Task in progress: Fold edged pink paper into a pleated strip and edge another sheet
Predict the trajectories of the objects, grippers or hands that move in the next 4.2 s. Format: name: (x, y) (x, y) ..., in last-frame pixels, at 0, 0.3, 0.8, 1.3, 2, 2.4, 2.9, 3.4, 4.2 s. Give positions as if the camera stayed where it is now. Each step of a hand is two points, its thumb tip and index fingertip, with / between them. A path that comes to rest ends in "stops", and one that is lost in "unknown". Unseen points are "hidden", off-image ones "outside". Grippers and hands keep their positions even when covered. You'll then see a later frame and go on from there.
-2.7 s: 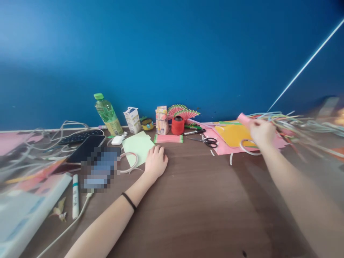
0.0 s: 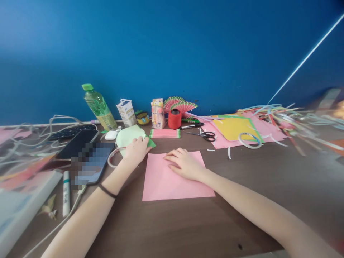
bright green paper sheet: (150, 143) (146, 137) (149, 126) (173, 140) (166, 138) (165, 137) (165, 137) (165, 137) (158, 132)
black-handled scissors: (203, 135) (203, 135) (203, 135) (203, 135) (203, 135) (203, 135) (210, 122) (207, 132) (195, 146)
left hand: (150, 147)/(147, 144) (144, 142)/(143, 142) (146, 128)/(147, 127) (162, 140)/(159, 135) (160, 144)/(160, 135) (158, 143)/(159, 134) (157, 143)/(158, 133) (157, 142)/(158, 132) (152, 140)/(152, 130)
right hand: (169, 166)/(164, 160) (170, 166)/(164, 160) (173, 155)/(168, 145) (180, 145)/(177, 134) (195, 134)/(193, 134) (210, 138)/(204, 133) (214, 130)/(207, 123) (208, 137)/(204, 133) (197, 154)/(195, 152)

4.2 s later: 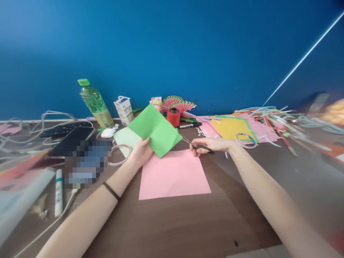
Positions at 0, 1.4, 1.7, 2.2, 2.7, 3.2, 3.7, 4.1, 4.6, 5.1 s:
right hand: (196, 153)/(193, 151) (186, 150)/(188, 149) (186, 150)/(188, 149) (186, 150)/(188, 150) (185, 149)/(189, 149) stops

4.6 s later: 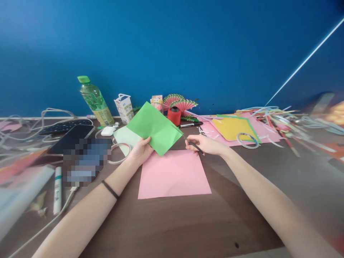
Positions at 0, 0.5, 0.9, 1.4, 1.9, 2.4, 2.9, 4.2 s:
bright green paper sheet: (155, 128) (160, 131) (160, 131) (160, 132) (165, 135) (166, 136) (166, 136) (169, 140)
left hand: (151, 138)/(151, 127) (155, 140)/(156, 130) (155, 140)/(156, 130) (155, 141)/(157, 130) (160, 143)/(162, 133) (160, 144)/(164, 137) (160, 144)/(163, 136) (164, 147)/(166, 143)

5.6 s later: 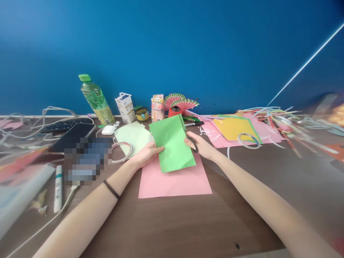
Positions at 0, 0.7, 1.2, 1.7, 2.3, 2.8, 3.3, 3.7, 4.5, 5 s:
bright green paper sheet: (173, 143) (174, 145) (175, 147) (175, 147) (167, 138) (172, 134) (175, 141) (182, 142) (162, 133) (154, 116)
black-handled scissors: (189, 138) (189, 137) (189, 137) (189, 137) (189, 133) (183, 140) (185, 142) (188, 138) (187, 140) (184, 144)
left hand: (166, 149)/(170, 144) (167, 150)/(171, 146) (168, 151)/(172, 148) (167, 151)/(172, 149) (161, 138)/(166, 137) (172, 151)/(178, 136) (172, 141)/(175, 138) (176, 144)/(185, 135) (157, 131)/(152, 122) (152, 127)/(147, 115)

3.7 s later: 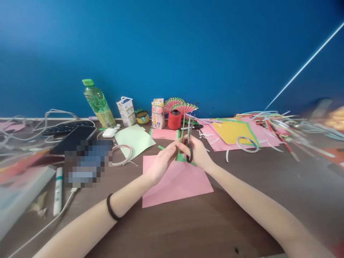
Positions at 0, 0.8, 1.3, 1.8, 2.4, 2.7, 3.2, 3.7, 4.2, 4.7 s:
bright green paper sheet: (182, 145) (163, 136) (155, 120) (159, 126) (159, 127) (159, 129) (159, 129) (160, 130) stops
black-handled scissors: (188, 141) (187, 143) (183, 147) stops
left hand: (176, 147)/(184, 139) (157, 135)/(153, 125) (153, 131)/(149, 119) (156, 132)/(152, 120) (155, 133)/(152, 122) stops
right hand: (177, 145)/(182, 146) (181, 144)/(182, 149) (177, 149)/(179, 153) (176, 150)/(178, 153) (176, 151)/(179, 154) stops

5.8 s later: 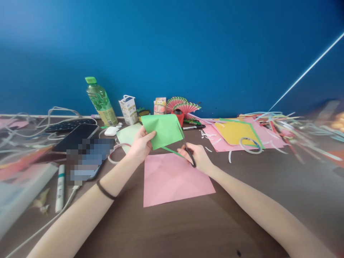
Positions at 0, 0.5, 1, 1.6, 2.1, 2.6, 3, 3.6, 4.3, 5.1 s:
bright green paper sheet: (162, 130) (152, 124) (154, 129) (151, 124) (159, 129) (161, 130) (163, 130) (166, 132) (165, 132) (161, 134)
left hand: (157, 132)/(155, 123) (146, 124)/(144, 116) (148, 127)/(147, 115) (145, 125)/(143, 113) (152, 128)/(150, 119) (155, 130)/(153, 121) (158, 132)/(156, 123) (161, 134)/(158, 125) (161, 133)/(158, 125) (156, 134)/(156, 122)
right hand: (178, 151)/(184, 155) (179, 159)/(182, 160) (183, 158)/(187, 160) (182, 159)/(186, 161) (179, 154)/(183, 157) (179, 150)/(182, 155) (180, 149)/(181, 154) (180, 147)/(180, 152) (179, 147)/(181, 152) (182, 162)/(185, 163)

